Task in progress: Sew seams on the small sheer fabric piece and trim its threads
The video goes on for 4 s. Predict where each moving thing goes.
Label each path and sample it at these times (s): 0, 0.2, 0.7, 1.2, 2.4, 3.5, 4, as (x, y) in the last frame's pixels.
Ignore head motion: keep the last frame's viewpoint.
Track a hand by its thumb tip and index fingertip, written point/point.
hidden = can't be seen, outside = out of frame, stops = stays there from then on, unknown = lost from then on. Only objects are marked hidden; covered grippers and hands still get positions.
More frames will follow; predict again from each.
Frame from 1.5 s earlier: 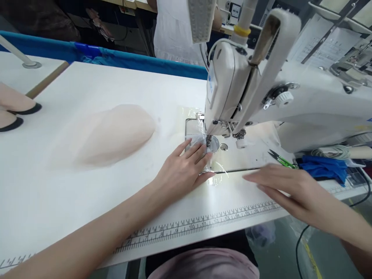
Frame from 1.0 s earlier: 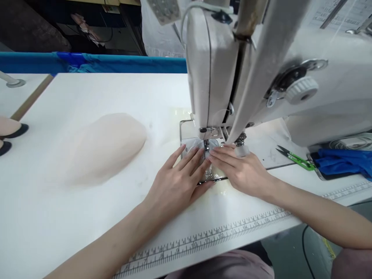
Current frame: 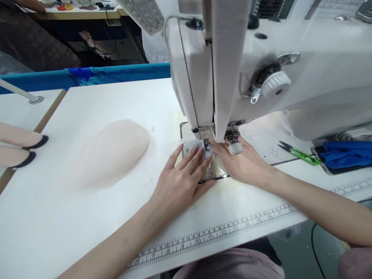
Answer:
sheer pale pink fabric piece: (209, 161) (209, 161) (204, 160) (204, 157) (204, 157) (203, 144) (200, 141)
left hand: (214, 179)/(212, 158) (214, 179)/(213, 158) (214, 181)/(212, 160) (214, 183)/(210, 163) (215, 185)/(209, 166) (210, 170)/(206, 148) (197, 162)/(197, 147)
right hand: (225, 157)/(216, 155) (225, 157)/(217, 156) (223, 161)/(208, 158) (223, 164)/(211, 164) (229, 161)/(213, 164) (226, 154)/(213, 153) (230, 152)/(215, 150)

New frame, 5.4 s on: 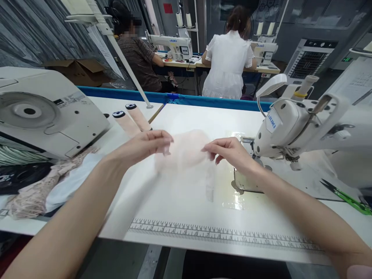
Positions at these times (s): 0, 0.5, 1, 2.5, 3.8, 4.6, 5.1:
sheer pale pink fabric piece: (185, 153) (189, 148) (187, 149) (190, 147) stops
sheer pale pink fabric piece: hidden hidden hidden hidden (298, 200) (273, 204) (286, 227)
left hand: (174, 138)/(172, 143) (188, 130)/(188, 129) (174, 139)/(175, 135) (229, 198)/(245, 198) (301, 212)/(298, 204) (272, 195)/(247, 219) (279, 203)/(271, 195)
right hand: (205, 146)/(202, 152) (211, 140)/(207, 136) (210, 142)/(206, 138) (347, 181)/(331, 176) (317, 195)/(301, 178) (287, 201)/(277, 184) (290, 200)/(280, 182)

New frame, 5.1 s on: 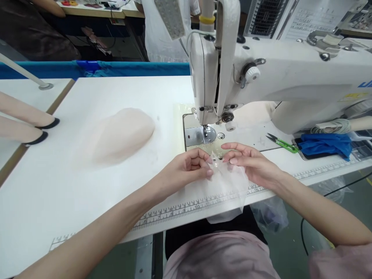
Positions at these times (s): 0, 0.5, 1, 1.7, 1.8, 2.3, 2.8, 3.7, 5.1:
sheer pale pink fabric piece: (224, 190) (230, 185) (213, 182) (208, 165) (209, 165) (209, 164) (210, 167) (211, 157) (210, 149)
left hand: (216, 171)/(212, 165) (218, 158)/(214, 169) (208, 160)/(199, 172) (200, 151)/(200, 155) (200, 152)/(200, 155) (206, 154)/(202, 157) (204, 156)/(212, 154) (206, 156)/(212, 151) (207, 153)/(210, 143)
right hand: (229, 164)/(221, 149) (235, 162)/(228, 146) (216, 163)/(210, 150) (213, 154)/(210, 150) (212, 155)/(210, 150) (213, 151)/(208, 152) (216, 163)/(213, 172) (209, 142)/(210, 146) (215, 141)/(212, 139)

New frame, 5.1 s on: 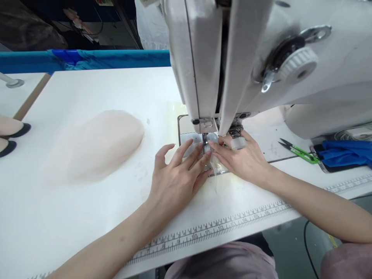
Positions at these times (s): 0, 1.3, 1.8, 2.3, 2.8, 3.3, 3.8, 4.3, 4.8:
sheer pale pink fabric piece: (212, 161) (211, 160) (206, 155) (206, 151) (209, 150) (206, 147) (207, 148) (206, 153) (208, 162)
left hand: (208, 168)/(212, 154) (193, 162)/(204, 163) (206, 161)/(204, 170) (204, 154)/(204, 151) (205, 153)/(193, 170) (206, 152)/(199, 152) (206, 154)/(195, 164) (202, 160)/(189, 173) (205, 176)/(209, 168)
right hand: (218, 151)/(214, 147) (225, 161)/(219, 165) (221, 154)/(212, 156) (221, 148)/(210, 146) (220, 147)/(213, 147) (220, 147)/(214, 146) (220, 145)/(217, 148) (220, 150)/(211, 148) (222, 165)/(222, 169)

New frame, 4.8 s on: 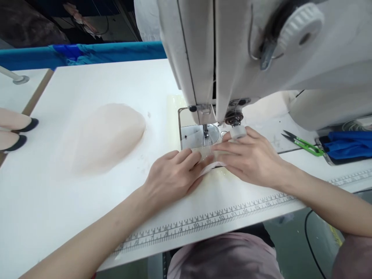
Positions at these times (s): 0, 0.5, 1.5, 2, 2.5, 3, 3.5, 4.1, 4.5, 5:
sheer pale pink fabric piece: (208, 154) (209, 154) (208, 140) (209, 140) (207, 153) (207, 147) (207, 147) (208, 154) (209, 153) (209, 150)
left hand: (205, 168)/(209, 160) (202, 167)/(214, 156) (202, 144)/(206, 140) (205, 140)/(212, 146) (203, 161)/(210, 151) (191, 148)/(205, 149) (199, 153)/(211, 146) (202, 159)/(211, 155) (201, 167)/(214, 155) (200, 161)/(214, 151)
right hand: (222, 156)/(222, 161) (221, 156)/(218, 162) (219, 136)/(217, 140) (215, 142)/(214, 146) (219, 148)/(213, 150) (214, 149)/(214, 152) (217, 147)/(213, 150) (218, 152)/(214, 156) (220, 154)/(215, 161) (219, 150)/(214, 156)

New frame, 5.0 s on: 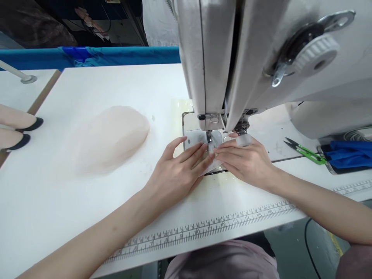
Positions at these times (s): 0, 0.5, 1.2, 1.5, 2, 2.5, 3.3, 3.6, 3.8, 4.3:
sheer pale pink fabric piece: (212, 155) (211, 147) (211, 146) (210, 145) (210, 143) (211, 142) (206, 147) (206, 148) (208, 150) (212, 151)
left hand: (203, 166)/(217, 156) (202, 157)/(216, 149) (202, 160)/(212, 150) (201, 158)/(212, 148) (201, 153)/(211, 144) (201, 153)/(214, 144) (195, 151)/(207, 140) (196, 151)/(200, 149) (200, 156)/(212, 149) (209, 163)/(213, 149)
right hand: (222, 156)/(217, 161) (219, 149)/(215, 149) (221, 153)/(216, 149) (220, 151)/(218, 149) (220, 147)/(220, 149) (220, 148)/(219, 147) (221, 159)/(207, 159) (224, 157)/(213, 163) (220, 161)/(209, 163) (218, 153)/(218, 145)

